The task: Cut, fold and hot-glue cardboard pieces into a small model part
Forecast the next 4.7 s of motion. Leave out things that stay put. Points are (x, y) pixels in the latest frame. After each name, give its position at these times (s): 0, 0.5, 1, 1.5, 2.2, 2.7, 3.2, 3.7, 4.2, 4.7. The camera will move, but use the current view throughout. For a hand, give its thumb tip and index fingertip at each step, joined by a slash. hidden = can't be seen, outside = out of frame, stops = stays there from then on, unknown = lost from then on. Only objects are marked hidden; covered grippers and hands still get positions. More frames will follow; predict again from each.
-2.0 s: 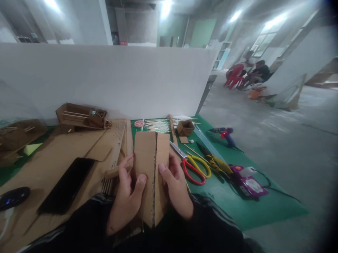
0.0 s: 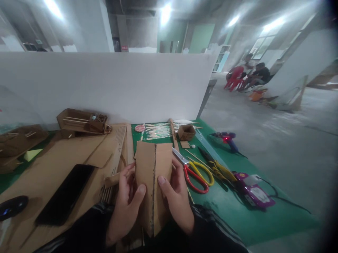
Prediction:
folded cardboard piece: (154, 186) (147, 195) (147, 196) (146, 197) (147, 197) (146, 197) (144, 184) (160, 187) (163, 189) (167, 188)
left hand: (141, 181)/(133, 164) (142, 186)/(150, 173) (142, 188)/(146, 174) (141, 188)/(145, 176) (141, 187)/(146, 176) (142, 187)/(146, 175) (143, 187)/(144, 176) (156, 198)/(160, 191) (155, 207)/(157, 194) (157, 206)/(158, 191)
right hand: (161, 174)/(169, 156) (156, 181)/(160, 164) (156, 184)/(160, 164) (156, 183)/(160, 164) (156, 183)/(159, 163) (157, 182)/(159, 162) (154, 196)/(161, 157) (157, 207)/(173, 162) (164, 206)/(174, 160) (167, 204)/(173, 160)

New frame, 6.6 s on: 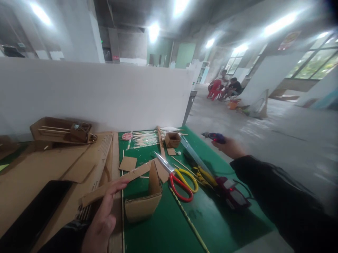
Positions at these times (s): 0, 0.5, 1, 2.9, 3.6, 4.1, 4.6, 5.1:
blue hot glue gun: (217, 138) (263, 158) (254, 207) (194, 216) (194, 216) (193, 216) stops
right hand: (215, 134)/(214, 136) (239, 161)/(238, 155) (225, 204)/(217, 208) (172, 208)/(180, 219) (172, 210)/(178, 221) (175, 212)/(178, 221) (176, 214)/(180, 223) (175, 216)/(179, 224)

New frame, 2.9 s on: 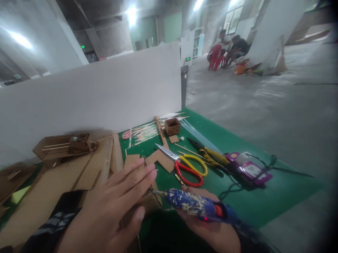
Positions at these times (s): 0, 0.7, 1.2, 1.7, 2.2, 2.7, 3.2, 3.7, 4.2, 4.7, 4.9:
blue hot glue gun: (198, 206) (197, 206) (196, 206) (196, 207) (196, 207) (196, 206) (200, 213) (190, 216) stops
right hand: (173, 201)/(184, 210) (173, 203)/(182, 213) (177, 205)/(183, 213) (179, 207)/(185, 214) (178, 209)/(185, 215) (180, 212)/(187, 217) (193, 224)/(188, 217) (191, 228)/(187, 231) (189, 228)/(182, 227) (190, 229)/(184, 232) (191, 229)/(184, 231)

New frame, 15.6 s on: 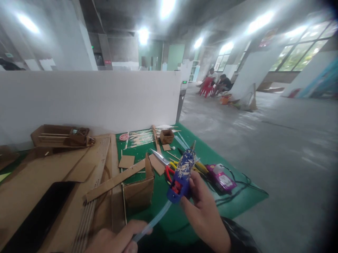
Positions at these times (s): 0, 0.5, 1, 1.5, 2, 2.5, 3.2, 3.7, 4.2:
blue hot glue gun: (182, 176) (181, 177) (207, 153) (265, 85) (199, 206) (190, 206) (186, 201) (185, 199) hidden
translucent glue stick: hidden hidden (171, 209) (209, 220) (245, 231) (236, 227) (235, 219) (233, 219) hidden
right hand: (176, 191)/(178, 170) (174, 192)/(178, 170) (188, 167)/(196, 150) (251, 96)/(241, 99) (187, 214)/(187, 224) (180, 207)/(182, 213) (173, 200)/(171, 204) (173, 200)/(172, 204) unknown

